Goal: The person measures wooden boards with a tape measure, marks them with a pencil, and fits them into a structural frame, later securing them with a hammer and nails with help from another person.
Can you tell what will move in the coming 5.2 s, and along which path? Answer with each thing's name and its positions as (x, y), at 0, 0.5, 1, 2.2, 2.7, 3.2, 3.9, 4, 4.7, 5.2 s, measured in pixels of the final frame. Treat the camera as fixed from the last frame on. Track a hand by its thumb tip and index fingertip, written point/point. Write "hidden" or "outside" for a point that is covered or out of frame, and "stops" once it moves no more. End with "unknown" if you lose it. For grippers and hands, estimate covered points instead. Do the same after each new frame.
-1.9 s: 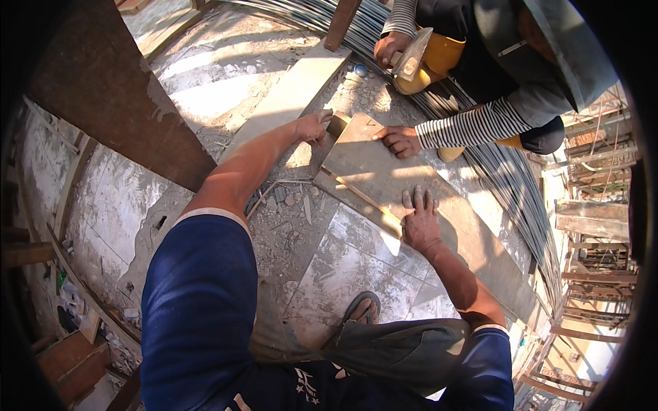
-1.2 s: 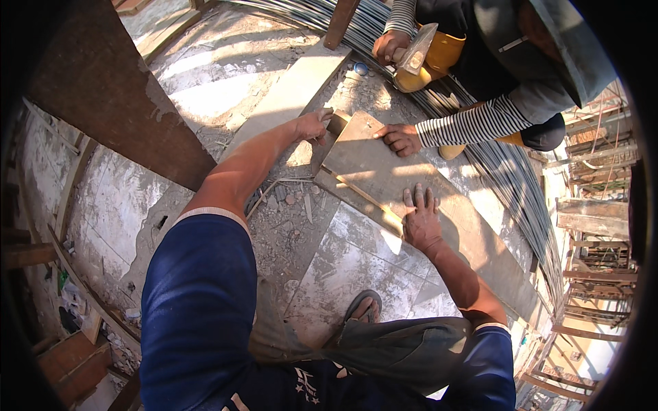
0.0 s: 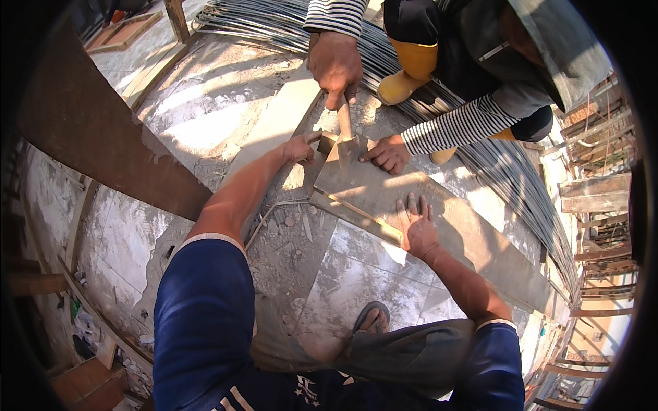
left hand: (310, 158)/(325, 134) (311, 159)/(325, 136) (308, 162)/(319, 139) (307, 159)/(321, 133) (308, 160)/(321, 134) (312, 160)/(322, 135) (313, 154)/(321, 133) (313, 147)/(319, 132) (357, 121)/(354, 130) (355, 121)/(354, 133)

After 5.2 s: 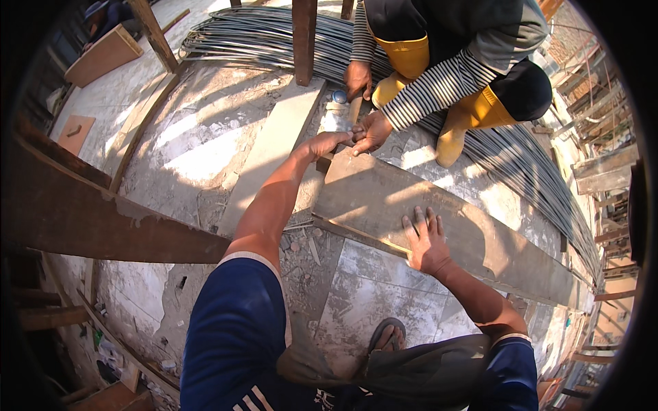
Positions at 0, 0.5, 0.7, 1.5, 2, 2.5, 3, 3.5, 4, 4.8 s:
long wooden board: (445, 224) (443, 221) (445, 217) (436, 219) (438, 224) (431, 222) (430, 224) (449, 228) (444, 225) (444, 224)
left hand: (351, 133)/(353, 145) (348, 129)/(354, 142) (353, 132)/(356, 147) (340, 162)/(328, 145) (343, 187)/(327, 161) (336, 182)/(324, 153) (336, 180)/(335, 154) (332, 177)/(324, 157) stops

